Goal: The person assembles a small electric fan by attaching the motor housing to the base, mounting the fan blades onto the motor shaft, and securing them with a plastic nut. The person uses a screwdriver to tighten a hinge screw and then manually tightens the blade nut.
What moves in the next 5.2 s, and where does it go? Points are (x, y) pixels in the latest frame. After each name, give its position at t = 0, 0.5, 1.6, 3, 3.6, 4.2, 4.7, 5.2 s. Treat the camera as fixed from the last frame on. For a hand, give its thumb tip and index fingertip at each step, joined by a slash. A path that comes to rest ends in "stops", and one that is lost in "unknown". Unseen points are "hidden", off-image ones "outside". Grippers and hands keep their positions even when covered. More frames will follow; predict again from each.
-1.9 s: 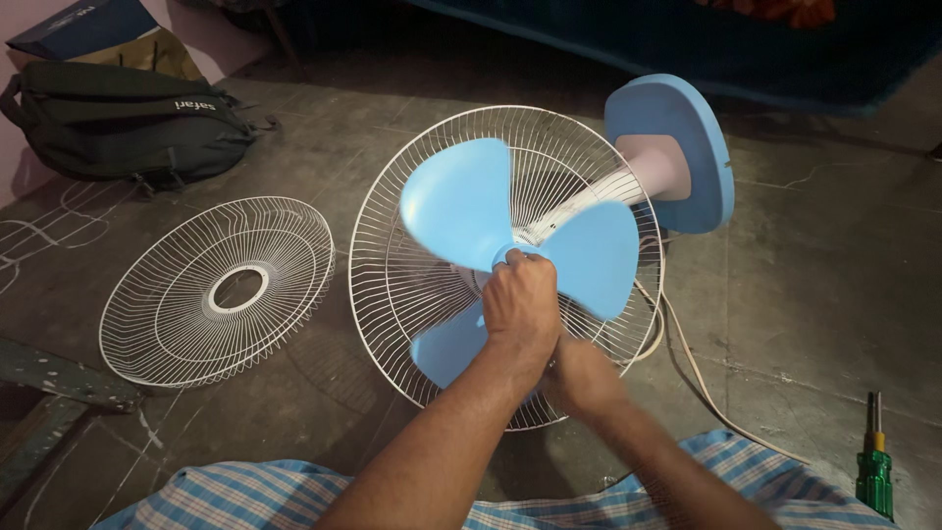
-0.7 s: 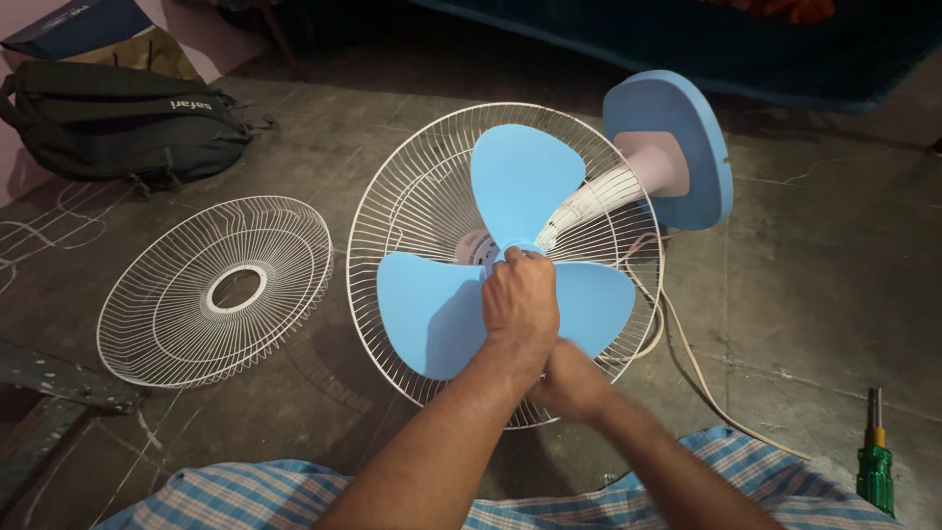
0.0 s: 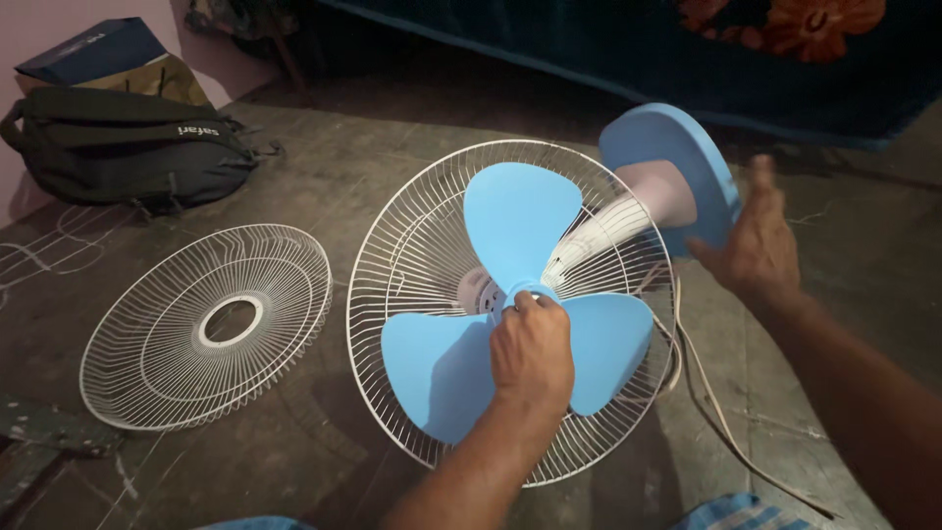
blue three-blade fan propeller: (525, 302) (526, 308) (503, 317) stops
table fan body with blue base and rear guard: (577, 250) (591, 268) (592, 298) stops
small plastic blade nut: (528, 300) (529, 305) (501, 314) stops
left hand: (539, 315)/(536, 312) (537, 322)/(535, 317) (511, 334)/(509, 327) (509, 338)/(507, 330) (514, 342)/(509, 333) (507, 338)/(504, 332) (512, 340)/(509, 333) (514, 343)/(510, 335)
right hand: (693, 255)/(757, 173) (730, 291)/(761, 277) (561, 366)/(581, 303) (505, 462)/(498, 415) (535, 423)/(551, 351) (577, 369)/(610, 283) (537, 451)/(573, 355) (544, 419)/(575, 341)

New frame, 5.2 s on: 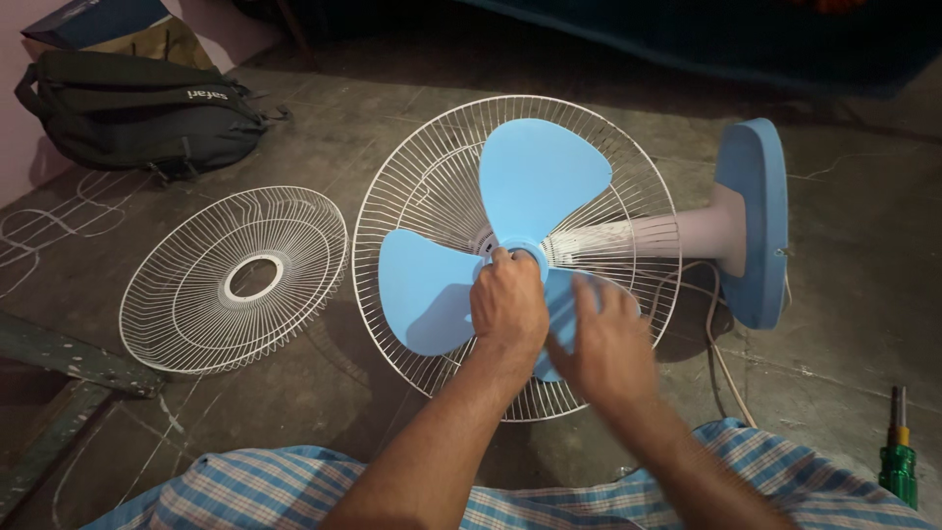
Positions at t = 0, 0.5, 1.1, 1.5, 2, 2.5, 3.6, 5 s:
left hand: (523, 280)/(518, 274) (523, 279)/(519, 272) (528, 279)/(518, 274) (528, 280)/(518, 275) (533, 280)/(521, 275) (534, 278)/(523, 272) (526, 276)/(520, 272) (542, 280)/(522, 275)
right hand: (549, 346)/(577, 277) (540, 379)/(582, 312) (544, 348)/(552, 290) (527, 377)/(548, 318) (543, 346)/(551, 299) (527, 384)/(531, 340) (519, 384)/(524, 321) (505, 400)/(530, 326)

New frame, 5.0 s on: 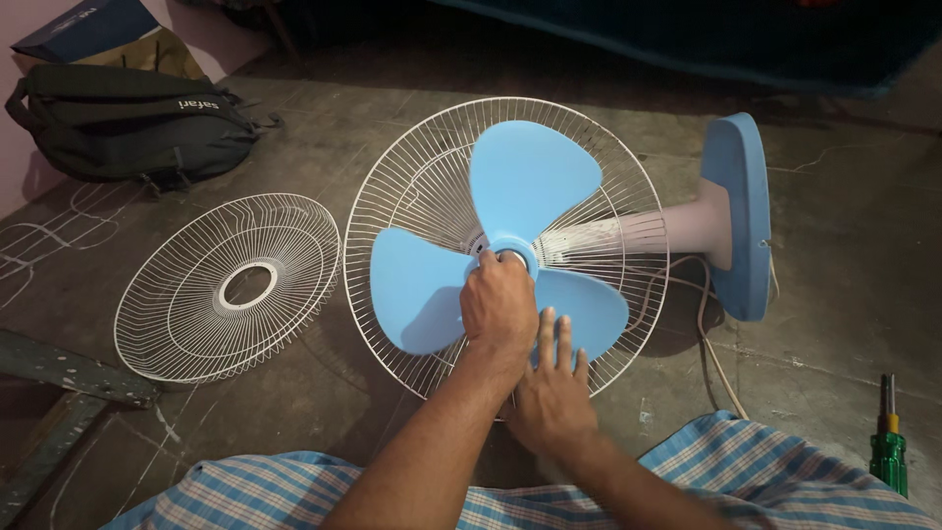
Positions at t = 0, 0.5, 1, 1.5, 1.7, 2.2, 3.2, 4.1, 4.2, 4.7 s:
right hand: (494, 399)/(516, 324) (513, 379)/(523, 317) (525, 362)/(543, 286) (500, 393)/(499, 354) (550, 329)/(577, 260) (478, 418)/(475, 363) (488, 416)/(491, 354) (545, 350)/(584, 274) (533, 366)/(578, 292) (512, 393)/(512, 334)

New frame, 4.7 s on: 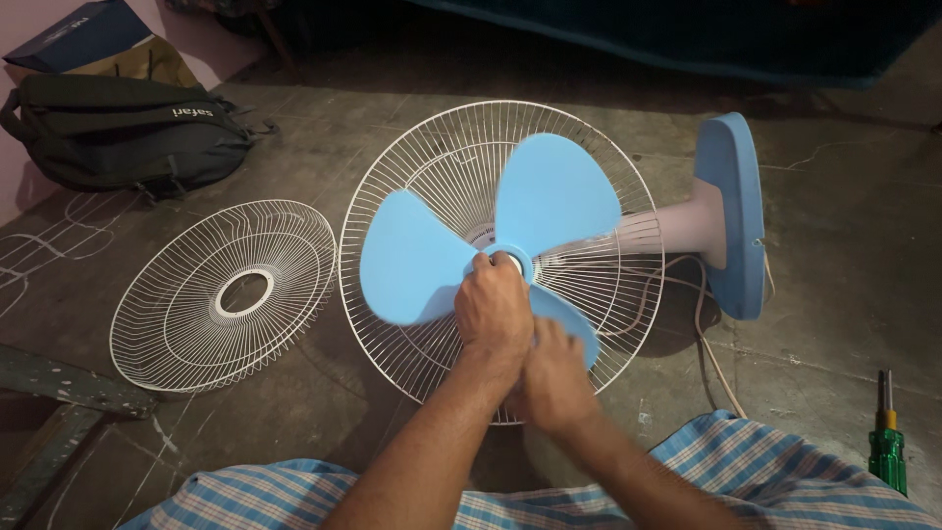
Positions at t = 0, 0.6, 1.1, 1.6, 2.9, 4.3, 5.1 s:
left hand: (521, 280)/(500, 267) (507, 270)/(497, 265) (516, 272)/(499, 268) (514, 275)/(500, 272) (504, 276)/(502, 276) stops
right hand: (506, 395)/(506, 336) (512, 368)/(530, 306) (525, 340)/(539, 283) (510, 370)/(524, 316) (471, 399)/(493, 340) (511, 368)/(542, 299) (532, 318)/(540, 230)

